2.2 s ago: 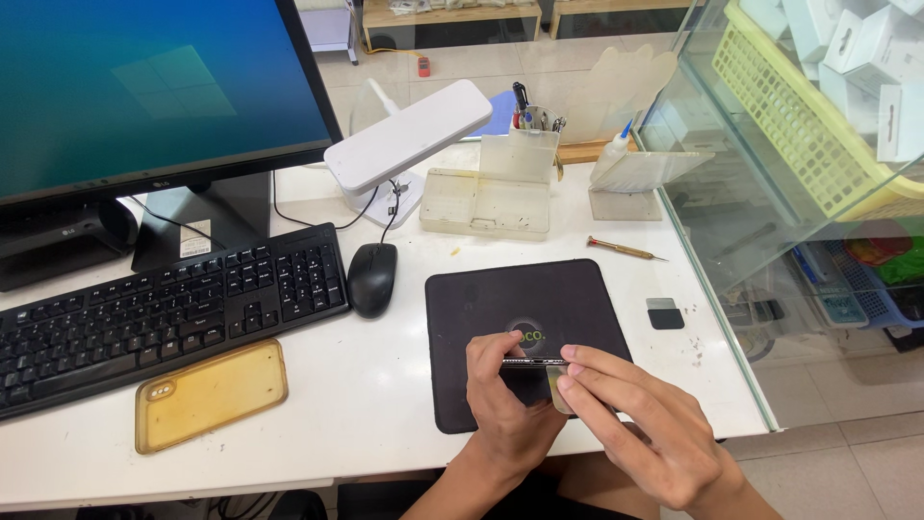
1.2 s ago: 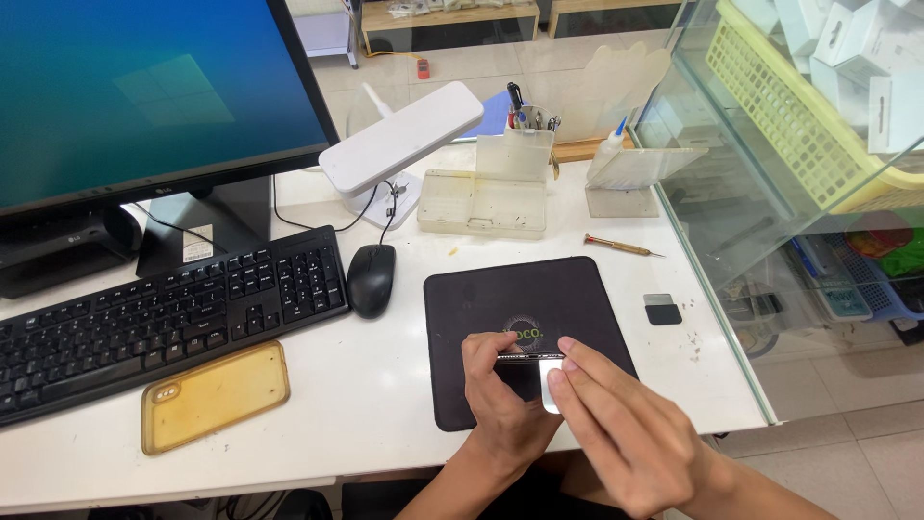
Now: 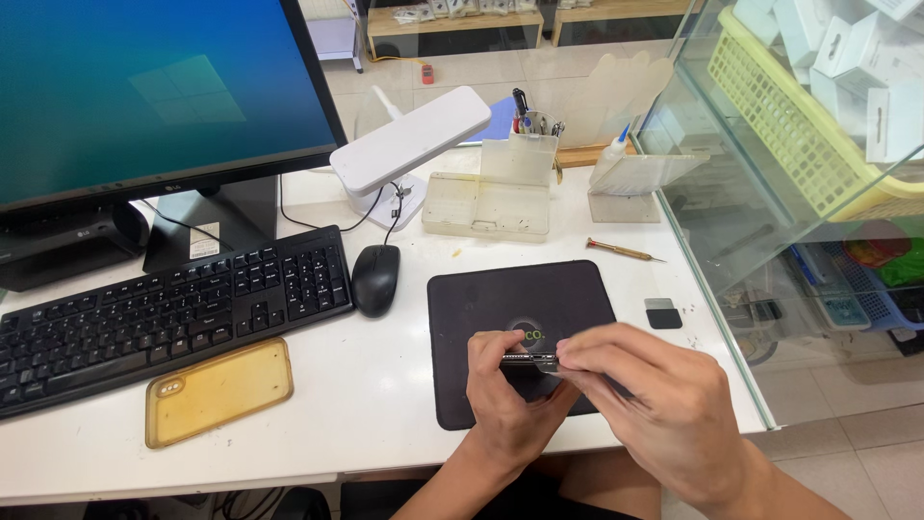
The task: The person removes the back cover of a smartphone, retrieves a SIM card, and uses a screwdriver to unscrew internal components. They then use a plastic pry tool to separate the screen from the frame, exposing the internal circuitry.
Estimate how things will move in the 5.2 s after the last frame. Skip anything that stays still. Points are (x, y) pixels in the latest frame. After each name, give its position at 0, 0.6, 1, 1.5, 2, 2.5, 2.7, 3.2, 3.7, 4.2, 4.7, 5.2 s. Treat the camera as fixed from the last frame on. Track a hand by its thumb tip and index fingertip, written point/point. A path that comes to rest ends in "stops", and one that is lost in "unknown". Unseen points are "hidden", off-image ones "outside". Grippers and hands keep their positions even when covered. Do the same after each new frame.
black smartphone: (528, 371) (525, 365) (534, 363) (535, 371) (534, 372) (534, 371) (532, 370) (526, 359) (531, 364) (531, 354) (519, 350) (534, 347)
thin metal pry card: (552, 371) (548, 356) (559, 357) (555, 356) (554, 355) (553, 350) (552, 347) (547, 332) (545, 339) (546, 327) (544, 320) (555, 317)
left hand: (578, 363)/(520, 332) (566, 364)/(535, 343) (556, 361)/(542, 354) (553, 362)/(539, 360) (553, 363)/(535, 362) (552, 359)/(535, 361) (550, 356)/(531, 361) (544, 348)/(527, 350) (544, 355)/(525, 359) (543, 346)/(525, 350) (542, 339)/(523, 339) (554, 338)/(535, 341)
right hand: (565, 374)/(569, 355) (564, 371)/(561, 347) (593, 359)/(561, 328) (581, 377)/(555, 340) (586, 375)/(549, 326) (594, 363)/(551, 311) (593, 359)/(551, 309) (581, 355)/(541, 308) (596, 364)/(550, 300) (588, 352)/(543, 303) (566, 355)/(535, 317) (589, 347)/(550, 294)

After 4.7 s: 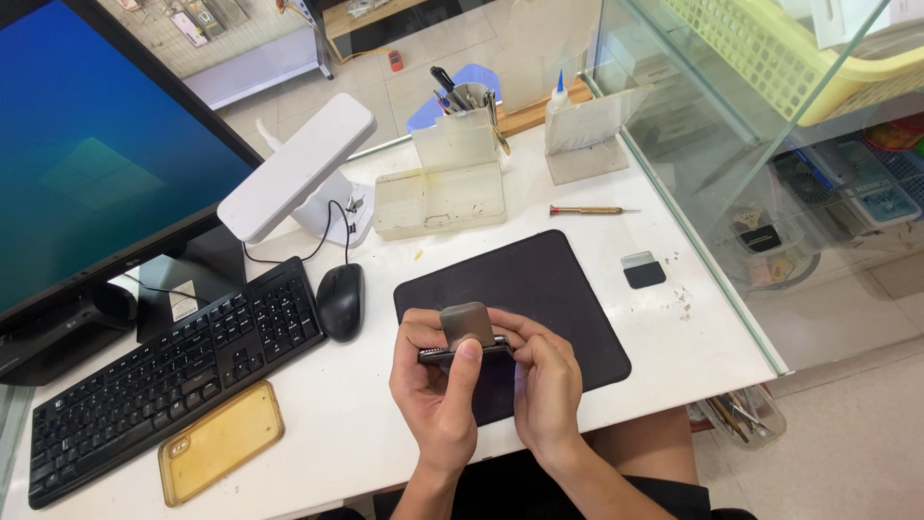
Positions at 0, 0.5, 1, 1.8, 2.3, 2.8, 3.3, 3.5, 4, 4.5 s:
black smartphone: (462, 355) (468, 353) (497, 346) (477, 339) (476, 340) (473, 342) (474, 337) (474, 337) (474, 345) (464, 339)
thin metal pry card: (466, 325) (473, 322) (493, 319) (364, 275) stops
left hand: (470, 344)/(453, 348) (480, 342)/(462, 348) (499, 334)/(489, 343) (363, 286)/(354, 289) (384, 290)/(375, 265) (495, 401)/(473, 309) (492, 390)/(467, 296) (490, 383)/(469, 294) (476, 389)/(461, 304) (465, 377)/(453, 307)
right hand: (523, 346)/(486, 311) (529, 339)/(484, 289) (538, 316)/(495, 268) (498, 293)/(450, 262) (489, 292)/(444, 266) (487, 299)/(435, 244) (492, 356)/(437, 248) (492, 369)/(432, 262) (486, 378)/(421, 285) (487, 377)/(429, 289)

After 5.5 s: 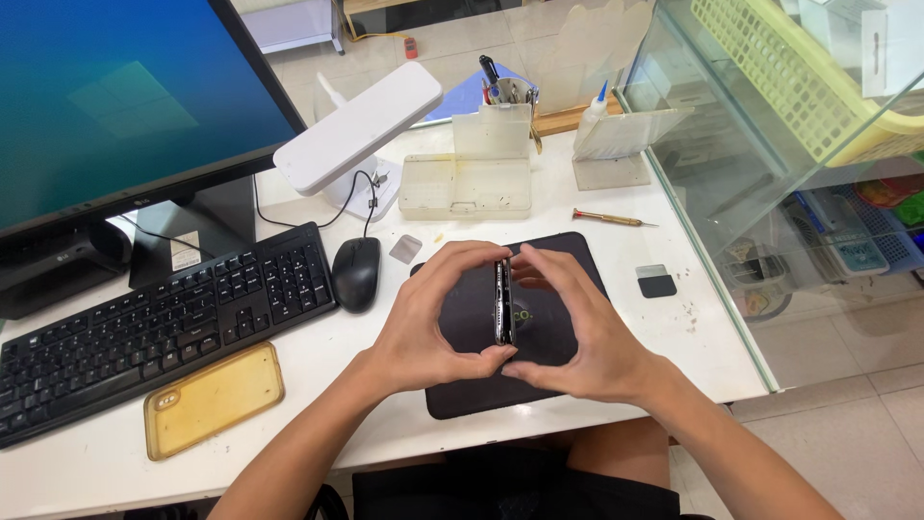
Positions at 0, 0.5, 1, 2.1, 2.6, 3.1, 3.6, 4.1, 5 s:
black smartphone: (504, 303) (508, 308) (507, 311) (511, 415) (495, 335) (488, 313) (484, 312) stops
left hand: (505, 354)/(503, 255) (505, 362)/(505, 258) (495, 359)/(497, 260) (537, 468)/(577, 499) (502, 360)/(481, 265) (489, 343)/(483, 249) (483, 344)/(484, 251) (469, 347)/(481, 258) (441, 322)/(473, 278)
right hand: (511, 374)/(523, 247) (517, 366)/(513, 243) (522, 368)/(516, 247) (526, 452)/(495, 407) (492, 379)/(495, 289) (485, 368)/(490, 271) (487, 370)/(492, 272) (511, 360)/(493, 281) (534, 328)/(502, 289)

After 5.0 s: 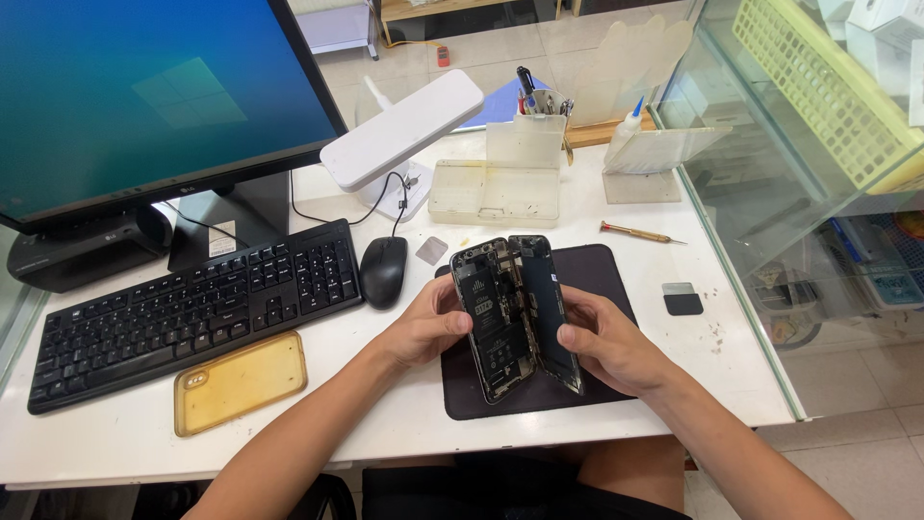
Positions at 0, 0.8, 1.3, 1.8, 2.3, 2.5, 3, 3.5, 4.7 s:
black smartphone: (508, 318) (520, 323) (533, 346) (540, 340) (536, 345) (538, 346) (540, 345) (547, 341) (528, 350)
left hand: (470, 320)/(500, 280) (516, 351)/(500, 263) (504, 390)/(494, 312) (511, 378)/(493, 316) (502, 399)/(479, 282) (503, 399)/(476, 281) (505, 400)/(499, 294) (515, 388)/(519, 309) (505, 382)/(501, 309)
right hand: (562, 332)/(528, 292) (527, 386)/(534, 287) (569, 393)/(529, 299) (566, 371)/(536, 302) (567, 304)/(553, 307) (569, 309)/(556, 308) (567, 303)/(552, 306) (574, 301)/(554, 277) (719, 449)/(716, 441)

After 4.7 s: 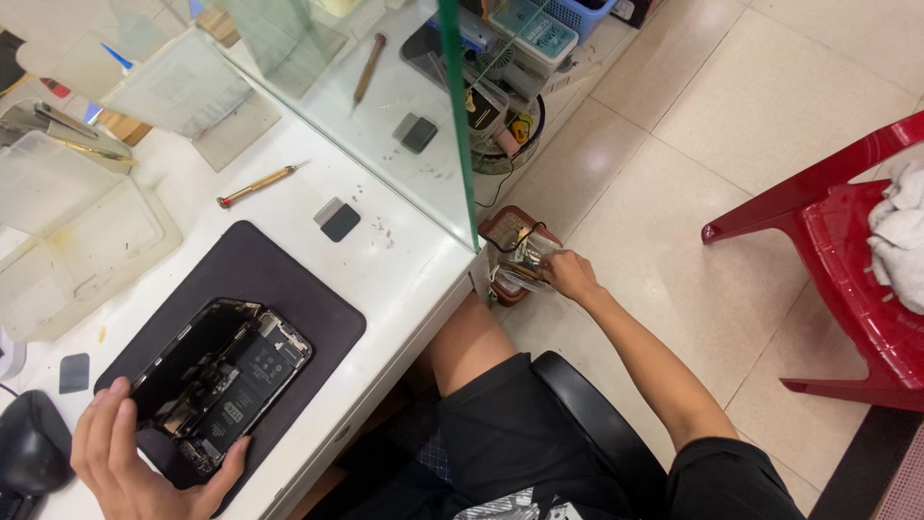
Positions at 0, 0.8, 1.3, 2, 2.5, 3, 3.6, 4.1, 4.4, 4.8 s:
black smartphone: (228, 390) (230, 395) (209, 383) (199, 385) (197, 387) (194, 388) (202, 385) stops
brass screwdriver with red cap: hidden hidden hidden (577, 270) (325, 304) (218, 344) (230, 340) (209, 360) (225, 349) (228, 348)
left hand: (240, 431)/(124, 400) (247, 440)/(120, 406) (242, 426)/(103, 390) (238, 435)/(125, 397) (243, 434)/(124, 396) (243, 431)/(123, 388) (251, 433)/(134, 387) stops
right hand: (545, 269)/(542, 263) (515, 263)/(513, 258) (504, 255)/(511, 236) (559, 266)/(564, 262) (329, 305)/(318, 288) (240, 356)/(177, 316) (250, 351)/(194, 317) (236, 371)/(177, 352) (251, 360)/(182, 331) (254, 358)/(184, 327)

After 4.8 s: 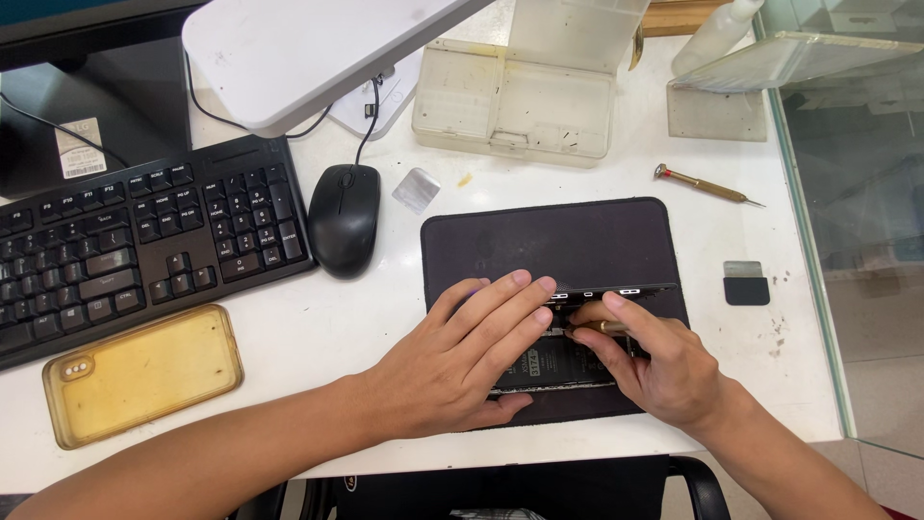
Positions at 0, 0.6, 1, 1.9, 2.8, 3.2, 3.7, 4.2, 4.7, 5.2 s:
brass screwdriver with red cap: (599, 328) (599, 329) (585, 329) (581, 336) (603, 347) (599, 332) (594, 328) (555, 340) (580, 342) (591, 342)
left hand: (525, 403)/(544, 315) (526, 404)/(547, 315) (527, 400)/(547, 312) (533, 408)/(547, 312) (539, 370)/(528, 350) (535, 369)/(516, 357) (535, 369)/(513, 360) (528, 366)/(506, 355) (521, 361)/(496, 350) (522, 354)/(498, 344)
right hand: (582, 341)/(606, 288) (574, 336)/(605, 298) (583, 333)/(588, 300) (599, 340)/(593, 309) (603, 354)/(646, 291) (593, 331)/(622, 292) (578, 332)/(601, 292) (552, 345)/(569, 317) (587, 343)/(588, 309) (571, 341)/(588, 305)

